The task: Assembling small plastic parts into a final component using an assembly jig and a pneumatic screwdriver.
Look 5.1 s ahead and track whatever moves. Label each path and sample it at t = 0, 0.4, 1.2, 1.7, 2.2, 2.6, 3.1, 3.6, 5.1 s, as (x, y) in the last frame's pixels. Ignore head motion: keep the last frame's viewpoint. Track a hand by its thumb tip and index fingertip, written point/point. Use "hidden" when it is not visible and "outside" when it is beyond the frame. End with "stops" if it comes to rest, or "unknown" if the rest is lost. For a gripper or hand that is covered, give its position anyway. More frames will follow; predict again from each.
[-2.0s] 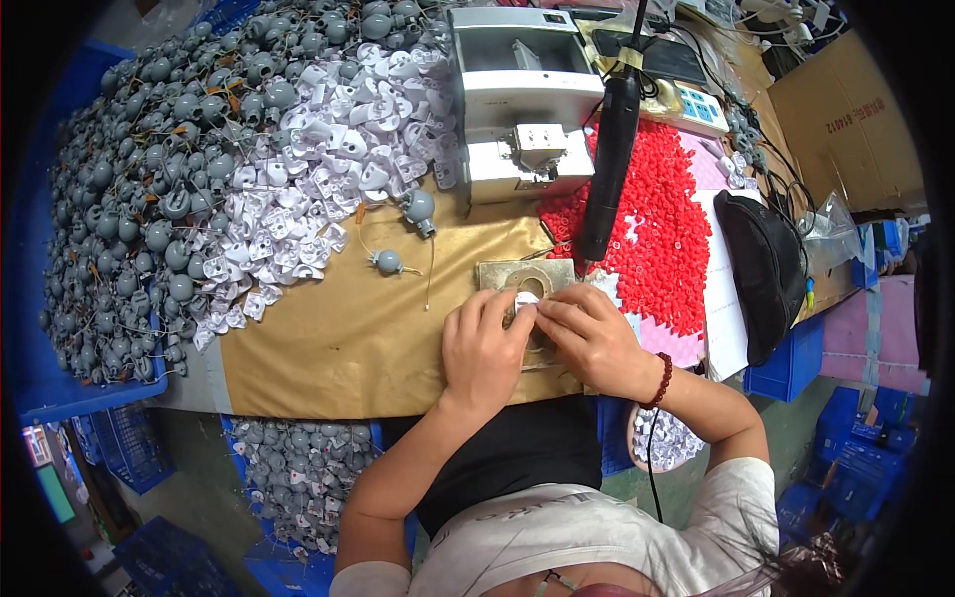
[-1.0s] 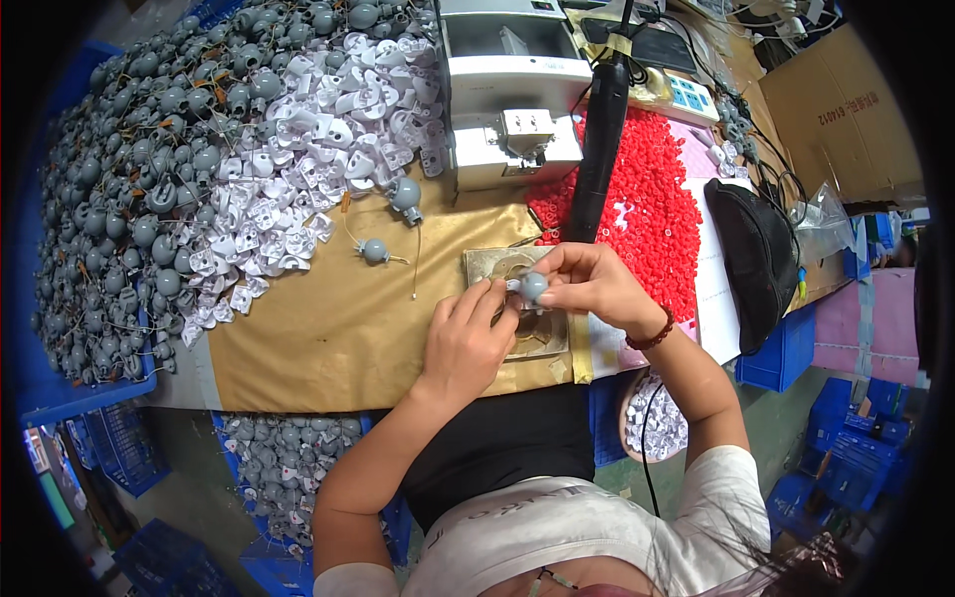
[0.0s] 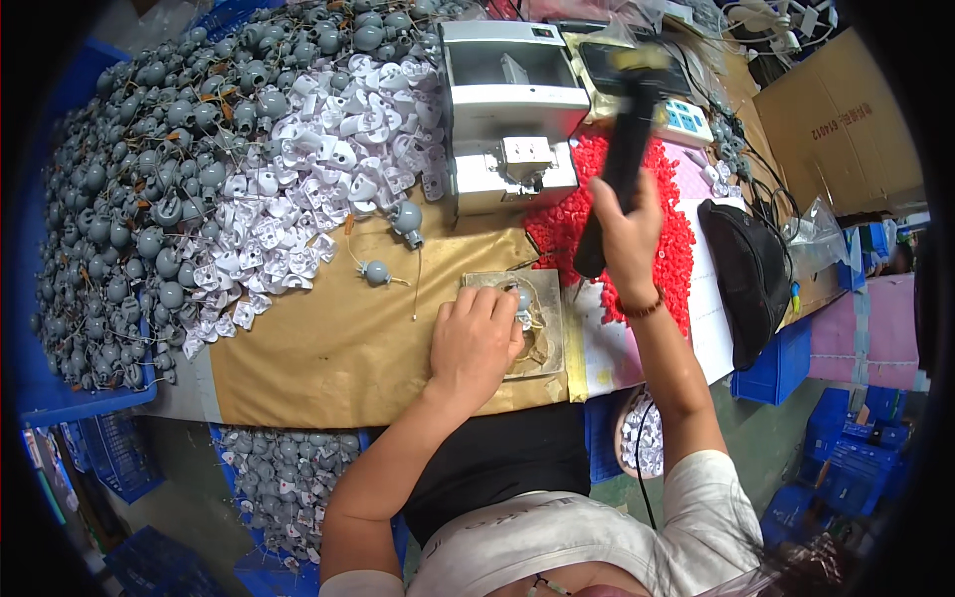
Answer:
black powered screwdriver: (619, 167) (637, 53) (639, 229) (643, 292) (639, 294) (618, 178) (595, 178) stops
small gray ball with cord: (521, 298) (523, 298) (522, 298) (522, 301) (522, 300) (531, 306) (529, 303) (269, 449) hidden
left hand: (514, 328)/(516, 300) (516, 327)/(516, 301) (514, 327)/(514, 298) (514, 329)/(512, 301) (515, 328)/(512, 299) (520, 333)/(517, 305) (518, 332)/(518, 305) (278, 463)/(256, 456) (503, 337)/(503, 304)
right hand: (589, 182)/(617, 156) (550, 69)/(579, 48) (526, 285)/(556, 184) (529, 320)/(559, 236) (529, 314)/(559, 244) (599, 212)/(614, 181) (555, 244)/(546, 253) (612, 238)/(599, 241) (588, 283)/(591, 275)

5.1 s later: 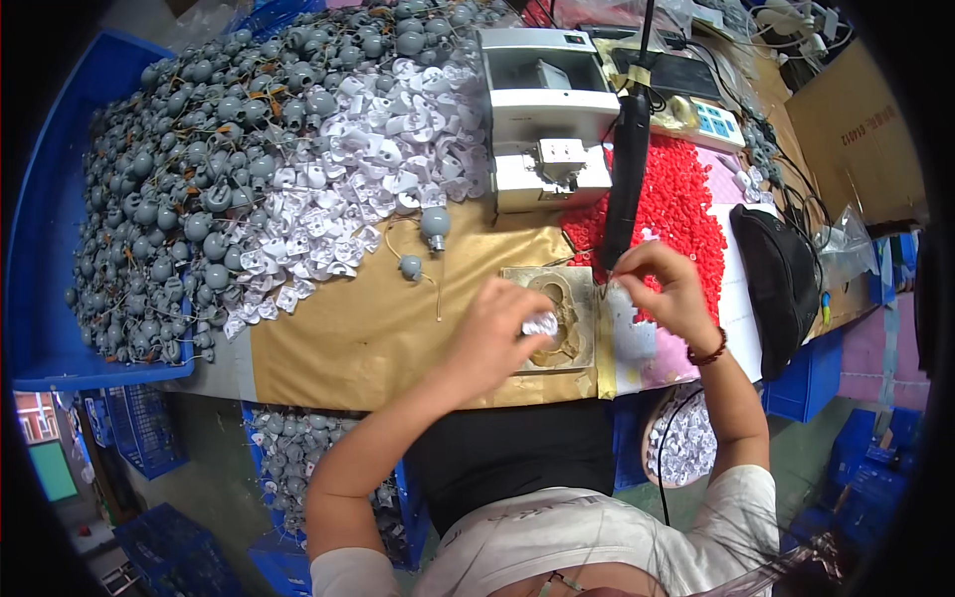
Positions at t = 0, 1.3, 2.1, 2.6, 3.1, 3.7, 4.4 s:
small gray ball with cord: (410, 267) (538, 326) hidden hidden (621, 296) (560, 297) (557, 297)
large gray bulb with cord: (434, 224) (458, 360) (523, 364) (492, 329) (495, 325) hidden hidden
white plastic shell: (540, 324) hidden (548, 308) (553, 310) (553, 311) (543, 310) (560, 314)
left hand: (537, 330)/(538, 298) (471, 383)/(464, 341) (535, 380)/(539, 364) (530, 350)/(549, 310) (530, 343)/(546, 314) (533, 342)/(542, 321) (549, 321)/(551, 292)
right hand: (620, 282)/(623, 274) (540, 333)/(521, 307) (568, 345)/(554, 318) (596, 328)/(570, 304) (609, 307)/(614, 288) (560, 315)/(557, 278) (613, 183)/(631, 162)

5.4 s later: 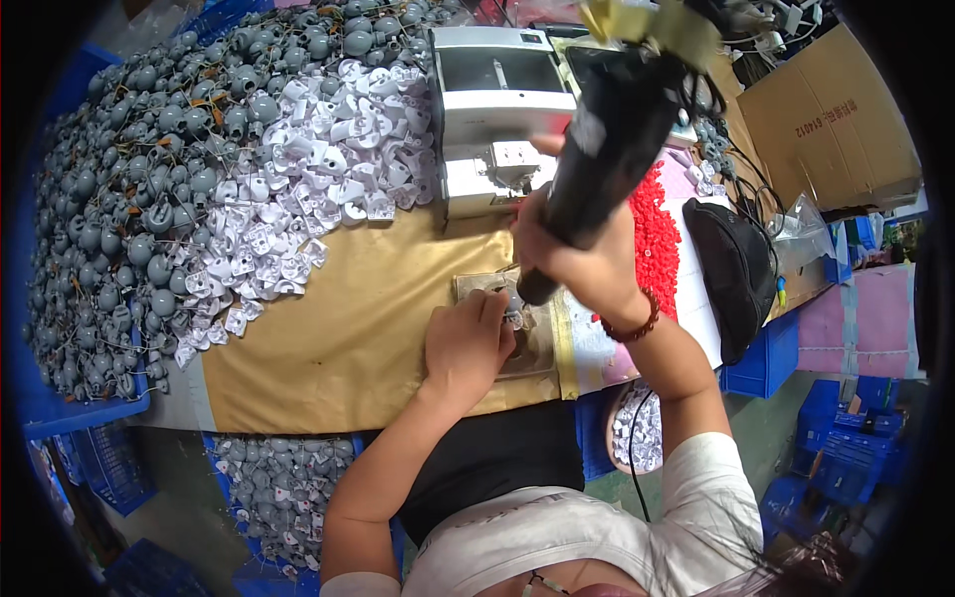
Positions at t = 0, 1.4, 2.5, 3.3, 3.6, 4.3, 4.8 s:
black powered screwdriver: (597, 167) (638, 225) (579, 179) stops
small gray ball with cord: (513, 301) (510, 297) (423, 371) hidden hidden hidden hidden
white plastic shell: (515, 319) (513, 317) (422, 391) hidden hidden hidden hidden
white plastic shell: hidden hidden hidden hidden hidden (448, 318) (497, 319)
left hand: (501, 329)/(502, 300) (502, 327)/(499, 299) (413, 400)/(401, 370) (301, 312)/(291, 285) (368, 222)/(367, 208) (448, 345)/(446, 332) (501, 335)/(492, 298)
right hand: (513, 233)/(529, 202) (544, 259)/(565, 211) (449, 330)/(444, 323) (623, 224)/(619, 213) (618, 230)/(618, 222) (549, 311)/(547, 301) (512, 330)/(514, 321)

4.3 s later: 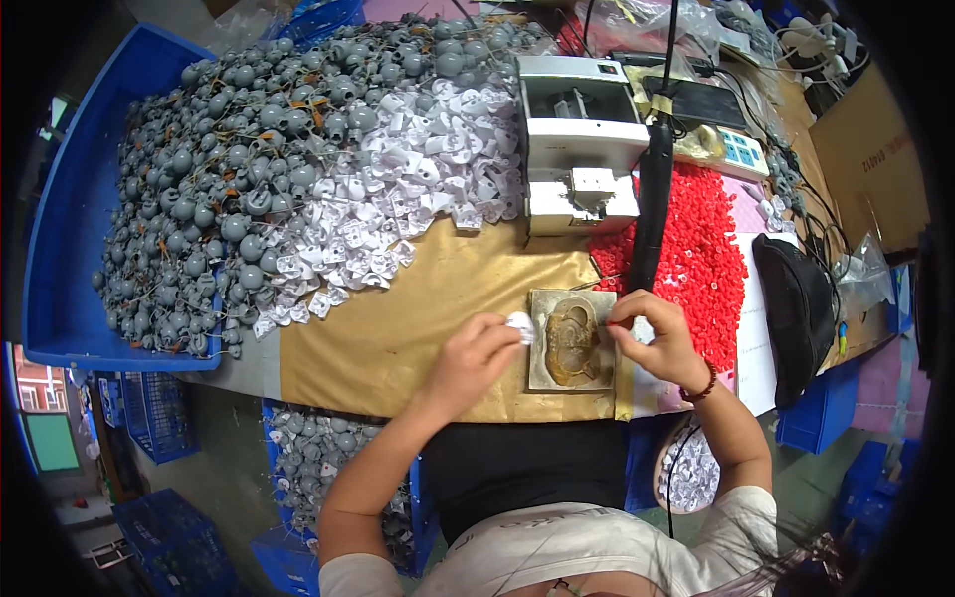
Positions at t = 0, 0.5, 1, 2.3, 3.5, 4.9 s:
white plastic shell: (519, 327) (565, 334) (570, 335) stops
small gray ball with cord: hidden hidden hidden (564, 416) hidden (599, 311)
large gray bulb with cord: hidden hidden hidden (515, 351) (551, 389) (518, 348)
left hand: (516, 352)/(516, 340) (567, 350)/(563, 314) (459, 89)/(459, 81) (557, 416)/(558, 390) (560, 394)/(562, 365) (554, 368)/(567, 338)
right hand: (614, 332)/(613, 321) (578, 346)/(580, 337) (577, 357)/(573, 337) (547, 404)/(516, 394) (586, 361)/(578, 342) (596, 323)/(585, 300)

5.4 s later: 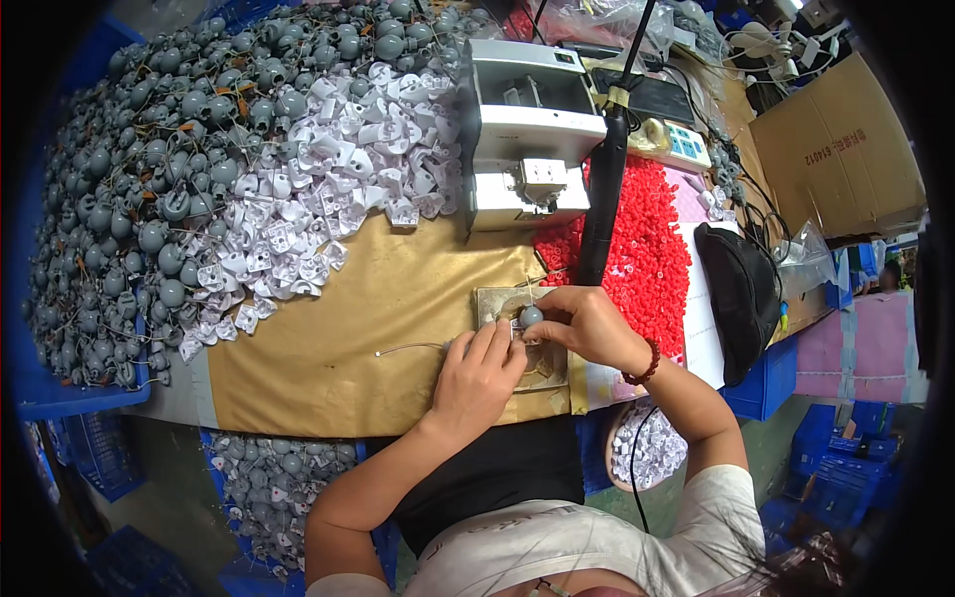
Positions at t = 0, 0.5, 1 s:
black powered screwdriver: (603, 197) (603, 197) (741, 187)
left hand: (506, 365)/(514, 341) (518, 343)/(521, 316) (519, 345)/(523, 318)
right hand: (528, 336)/(541, 314) (562, 271)/(584, 225) (636, 188)/(684, 131)

